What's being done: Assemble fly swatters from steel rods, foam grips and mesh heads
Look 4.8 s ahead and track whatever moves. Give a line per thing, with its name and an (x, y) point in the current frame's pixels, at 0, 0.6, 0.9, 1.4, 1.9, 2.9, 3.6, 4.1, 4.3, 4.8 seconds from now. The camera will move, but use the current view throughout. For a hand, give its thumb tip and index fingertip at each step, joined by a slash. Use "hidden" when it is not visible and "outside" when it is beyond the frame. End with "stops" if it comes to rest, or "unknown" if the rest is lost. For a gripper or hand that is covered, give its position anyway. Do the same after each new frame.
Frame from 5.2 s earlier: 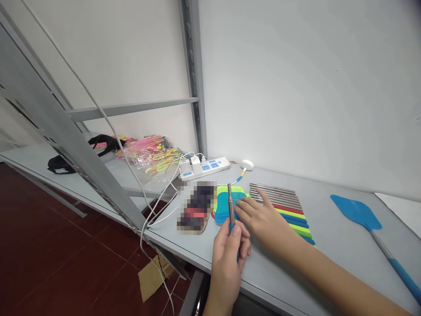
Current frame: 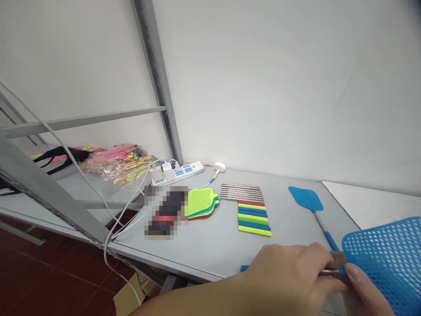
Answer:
blue mesh swatter head: (388, 262) outside (388, 238) (342, 237) (344, 229) (231, 194) (217, 201) (189, 201) (191, 200) (206, 204)
telescopic steel rod with blue grip: (296, 270) (231, 231) (240, 229) (252, 245) (258, 246) (282, 251) (275, 254) (273, 247) (283, 248) (299, 253)
left hand: (336, 288)/(330, 275) (258, 230)/(259, 230) (262, 230)/(266, 229) (281, 248)/(291, 245) (289, 244)/(292, 255) (247, 203)/(266, 213) (242, 222)/(260, 239) (218, 214)/(230, 225) (216, 210)/(227, 216) (241, 219)/(255, 221)
right hand: (332, 264)/(335, 260) (411, 260)/outside (348, 229)/(322, 232) (297, 231)/(274, 216) (300, 245)/(279, 216) (284, 265)/(272, 250) (259, 243)/(259, 265) (276, 254)/(272, 260) (289, 255)/(285, 258) (281, 248)/(276, 248)

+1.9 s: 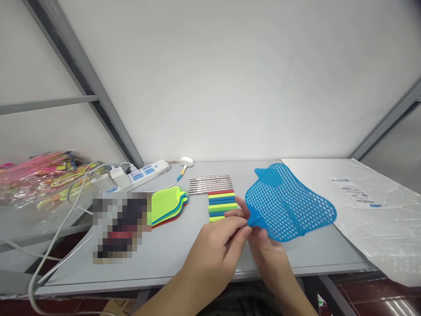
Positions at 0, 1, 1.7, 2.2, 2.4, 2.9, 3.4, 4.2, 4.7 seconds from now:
blue mesh swatter head: (289, 203) (191, 192) (175, 204) (139, 212) (143, 211) (164, 210) (137, 215) (159, 211) (147, 214)
telescopic steel rod with blue grip: (220, 240) (244, 236) (237, 242) (235, 235) (245, 233) (259, 233) (266, 229) (278, 250) (273, 250)
left hand: (247, 229)/(251, 238) (208, 198)/(228, 204) (203, 220)/(222, 232) (176, 219)/(190, 226) (174, 214)/(188, 217) (204, 216)/(218, 214) (186, 213)/(200, 213) (177, 213)/(192, 208) (175, 216)/(191, 214)
right hand: (256, 227)/(240, 203) (247, 249)/(237, 237) (222, 236)/(225, 257) (240, 240)/(239, 245) (253, 236)/(251, 239) (244, 233)/(242, 233) (272, 234)/(268, 232) (246, 240)/(239, 237) (231, 236)/(231, 248)

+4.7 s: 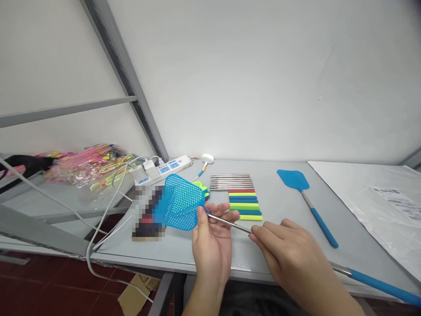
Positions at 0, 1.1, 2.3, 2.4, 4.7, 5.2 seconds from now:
blue mesh swatter head: (178, 203) (134, 186) (105, 165) (104, 159) (143, 163) (209, 166)
telescopic steel rod with blue grip: (306, 255) (273, 222) (250, 200) (248, 198) (262, 179) (320, 177)
left hand: (203, 208)/(216, 207) (201, 198)/(216, 196) (194, 182)/(212, 184) (203, 182)/(220, 190) (149, 166)/(160, 156) (220, 163)/(226, 161)
right hand: (257, 234)/(256, 246) (297, 233)/(293, 230) (356, 225)/(349, 219) (348, 223)/(341, 218) unknown

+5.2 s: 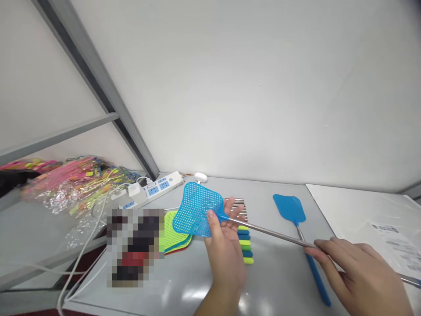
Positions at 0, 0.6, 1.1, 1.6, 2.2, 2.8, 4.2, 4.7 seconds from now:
blue mesh swatter head: (199, 210) (196, 216) (150, 197) (191, 195) (198, 191) (259, 186) (272, 200) (270, 201)
telescopic steel rod with blue grip: (322, 250) (318, 248) (270, 232) (271, 248) (252, 238) (284, 239) (291, 251) (291, 249)
left hand: (211, 211)/(219, 202) (209, 214)/(222, 210) (162, 197)/(178, 192) (200, 197)/(213, 193) (210, 197)/(222, 194) (273, 221)/(277, 220) (284, 255)/(297, 248) (286, 256)/(296, 248)
right hand: (313, 256)/(318, 254) (311, 255)/(326, 263) (275, 238)/(271, 226) (281, 259)/(284, 269) (267, 252)/(269, 270) (298, 266)/(288, 265) (313, 273)/(310, 260) (311, 270)/(308, 258)

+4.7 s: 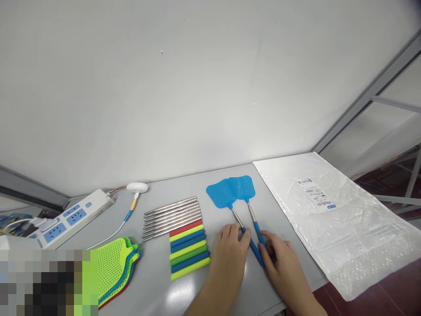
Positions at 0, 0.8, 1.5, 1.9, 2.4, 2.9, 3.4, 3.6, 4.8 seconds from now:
steel rod: hidden hidden (172, 210) (173, 199) (198, 272) (222, 259) (239, 275) (237, 280) (208, 311)
blue foam grip: hidden hidden (185, 276) (185, 276) (187, 273) (214, 264) (225, 277) (221, 282) outside
neon yellow foam grip: (191, 268) (191, 268) (192, 279) (195, 276) (186, 306) (196, 278) (194, 268) (195, 271) (191, 274)
left hand: (242, 242)/(249, 230) (230, 262)/(237, 249) (170, 294)/(169, 283) (180, 294)/(178, 292) outside (178, 297)/(178, 299) (176, 281)/(176, 278) (176, 288)/(178, 284) outside
right hand: (262, 246)/(260, 234) (260, 250)/(257, 238) (164, 212)/(167, 212) (168, 201)/(170, 200) (206, 268)/(202, 271) (223, 265)/(221, 260) (238, 276)/(232, 271) (232, 286)/(227, 278) (217, 268)/(200, 300)

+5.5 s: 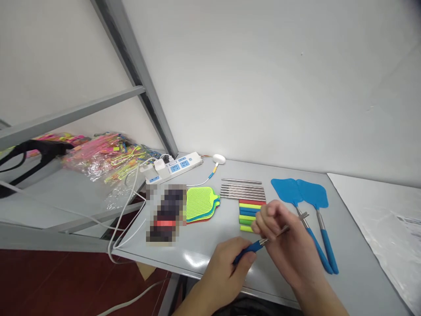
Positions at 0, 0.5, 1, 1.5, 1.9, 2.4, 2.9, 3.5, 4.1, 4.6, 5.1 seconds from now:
steel rod: (280, 231) (258, 237) (234, 245) (155, 240) (169, 241) (257, 253) (275, 280) (279, 288) (276, 287) (288, 312) (281, 312)
blue foam grip: (247, 253) (228, 259) (210, 266) (161, 267) (171, 267) (241, 267) (255, 289) (258, 297) (254, 294) (260, 310) outside
neon yellow mesh swatter head: (200, 201) (200, 201) (200, 201) (197, 206) (218, 218) (316, 234) (390, 297) (391, 306) (381, 300) outside (385, 315)
left hand: (253, 255)/(256, 261) (204, 223)/(226, 232) (199, 229)/(216, 228) (153, 246)/(172, 253) (168, 247)/(182, 256) (255, 264)/(254, 277) (272, 294)/(273, 292) (276, 304)/(275, 300) (271, 301)/(271, 294) outside/(275, 307) outside
right hand: (277, 205)/(270, 219) (269, 207)/(256, 234) (229, 219)/(218, 243) (202, 222)/(198, 204) (237, 226)/(222, 217) (320, 245)/(316, 232) (371, 308)/(342, 307) outside (366, 314)/outside outside (338, 312)/(324, 301)

